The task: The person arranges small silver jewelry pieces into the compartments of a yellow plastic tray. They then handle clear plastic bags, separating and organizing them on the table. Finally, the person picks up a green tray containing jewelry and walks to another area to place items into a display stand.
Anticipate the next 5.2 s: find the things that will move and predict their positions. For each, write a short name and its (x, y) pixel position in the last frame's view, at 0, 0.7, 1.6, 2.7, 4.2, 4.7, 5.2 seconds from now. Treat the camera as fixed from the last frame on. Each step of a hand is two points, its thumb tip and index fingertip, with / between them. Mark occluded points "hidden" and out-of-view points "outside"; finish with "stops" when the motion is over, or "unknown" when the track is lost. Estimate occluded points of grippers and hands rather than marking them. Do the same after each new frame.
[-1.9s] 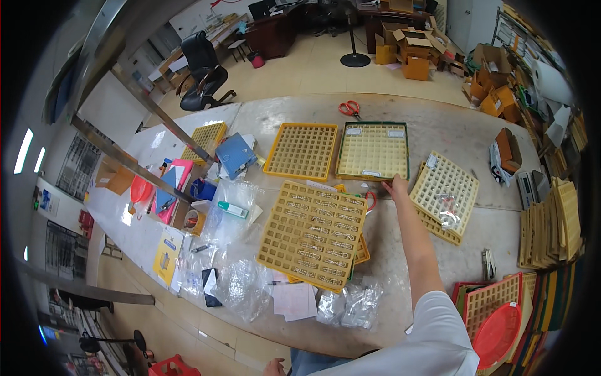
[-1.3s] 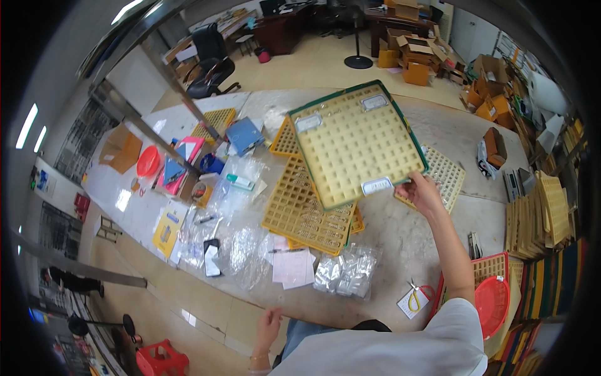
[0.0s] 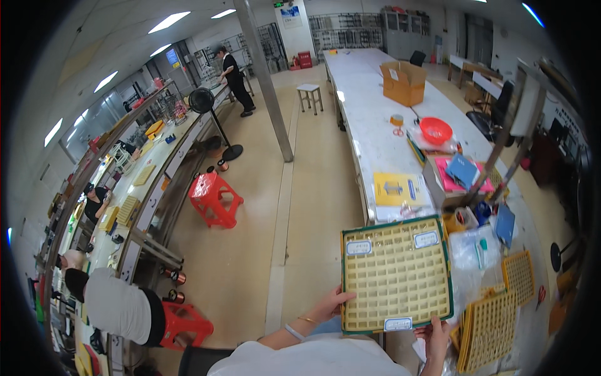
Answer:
green-rimmed yellow compartment tray: (395, 274) (285, 177) (245, 130) (229, 102) (235, 85) (223, 86) (213, 89)
silver ring: hidden hidden (242, 120) (236, 89) (240, 80) (245, 82) (223, 83)
blue-bordered white paper label: (425, 240) (294, 141) (253, 106) (230, 90) (235, 79) (222, 81) (209, 88)
blue-bordered white paper label: (398, 324) (310, 211) (261, 142) (240, 108) (242, 87) (229, 88) (219, 90)
left hand: (354, 296)/(359, 286) (267, 227)/(269, 219) (237, 160)/(239, 159) (221, 121)/(222, 122) (231, 95)/(231, 97) (219, 94)/(219, 96) (212, 95)/(211, 98)
right hand: (436, 314)/(426, 316) (343, 179)/(343, 181) (245, 119)/(243, 118) (237, 87)/(234, 90) (242, 79)/(240, 80) (246, 81)/(245, 82) (224, 82)/(222, 84)

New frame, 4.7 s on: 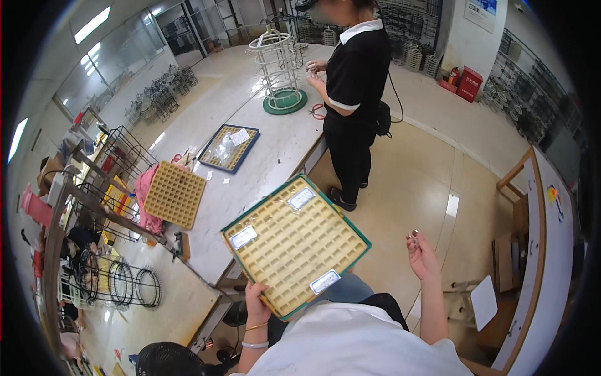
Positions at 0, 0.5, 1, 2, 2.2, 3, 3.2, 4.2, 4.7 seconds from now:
green-rimmed yellow compartment tray: (295, 246) (253, 196) (234, 156) (230, 157) (230, 158) (228, 157) (228, 158) (232, 143) (230, 142)
silver ring: (414, 236) (315, 126) (297, 109) hidden hidden hidden hidden (221, 105) (220, 106)
blue-bordered white paper label: (300, 198) (242, 163) (231, 129) (223, 133) (223, 135) (221, 134) (221, 135) (233, 116) (231, 117)
blue-bordered white paper label: (325, 281) (285, 212) (257, 172) (255, 169) (256, 170) (254, 169) (255, 170) (262, 151) (260, 145)
left hand: (265, 286)/(267, 267) (240, 231)/(240, 223) (213, 181)/(217, 177) (212, 175)/(213, 177) (213, 177)/(213, 179) (211, 176)/(211, 178) (211, 177)/(211, 180) (218, 170)/(215, 166) (218, 167)/(214, 167)
right hand: (420, 233)/(413, 232) (321, 119)/(313, 127) (300, 98)/(293, 105) (292, 104)/(300, 101) (305, 123)/(306, 127) (303, 97)/(301, 100) (304, 111)/(303, 114) (229, 100)/(227, 100) (226, 103)/(223, 101)

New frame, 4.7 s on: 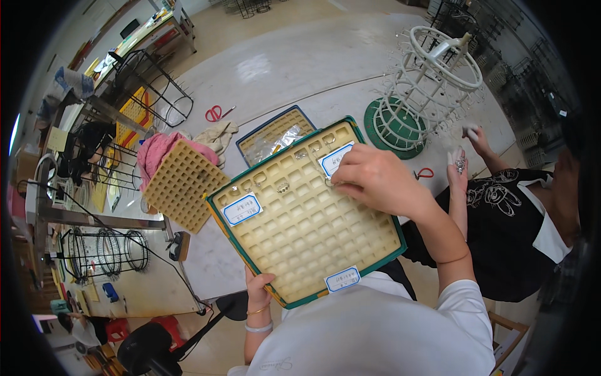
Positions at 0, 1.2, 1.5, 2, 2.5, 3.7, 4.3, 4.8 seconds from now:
green-rimmed yellow compartment tray: (307, 214) (307, 218) (306, 219) (307, 220) (305, 217) (306, 217) (313, 221) (286, 236)
silver ring: (330, 182) (319, 187) (318, 188) (317, 194) (304, 190) (309, 193) (330, 187) (291, 190)
blue-bordered white paper label: (335, 160) (342, 163) (344, 164) (352, 167) (344, 161) (352, 178) (353, 164) (283, 174)
blue-bordered white paper label: (343, 279) (341, 288) (341, 290) (341, 294) (339, 292) (338, 295) (347, 292) (333, 293)
right hand: (345, 187)/(342, 177) (320, 147)/(320, 142) (365, 153)/(368, 147) (372, 158)/(374, 149) (362, 148)/(363, 139) (379, 190)/(383, 187) (369, 157)/(370, 147) (295, 190)/(290, 182)

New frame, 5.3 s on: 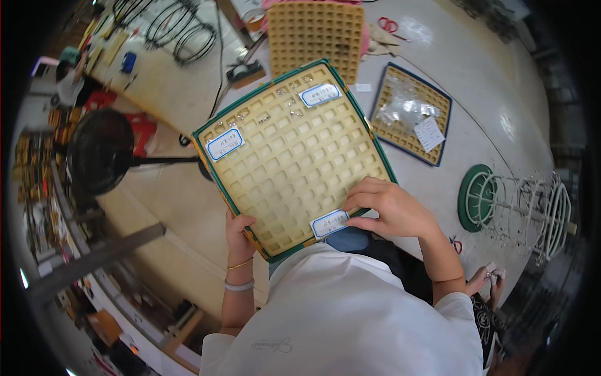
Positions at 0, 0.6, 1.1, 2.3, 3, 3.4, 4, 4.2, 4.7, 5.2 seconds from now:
green-rimmed yellow compartment tray: (294, 160) (202, 240) (166, 255) (93, 191) (79, 176) (73, 167) (70, 154) (68, 149) (72, 143) (73, 141)
silver ring: (296, 114) (180, 216) (150, 238) hidden hidden hidden hidden hidden hidden hidden
blue-bordered white paper label: (320, 95) (178, 197) (142, 224) (84, 171) (73, 161) (71, 150) (72, 147) (70, 144) (74, 138) (75, 138)
blue-bordered white paper label: (330, 223) (237, 273) (162, 254) (94, 186) (80, 170) (75, 166) (70, 161) (67, 157) (72, 148) (73, 144)
left hand: (251, 219)/(252, 190) (213, 287)/(205, 271) (184, 287)/(177, 275) (97, 216)/(98, 207) (80, 196)/(83, 193) (75, 189)/(80, 184) (69, 172)/(71, 168) (66, 167)/(69, 162) (69, 170)/(71, 167) (67, 178)/(67, 179)
right hand: (354, 221)/(352, 208) (235, 260)/(231, 258) (160, 249)/(156, 245) (91, 167)/(96, 161) (78, 156)/(81, 156) (74, 157)/(78, 155) (72, 140)/(75, 142) (69, 131)/(72, 135) stops

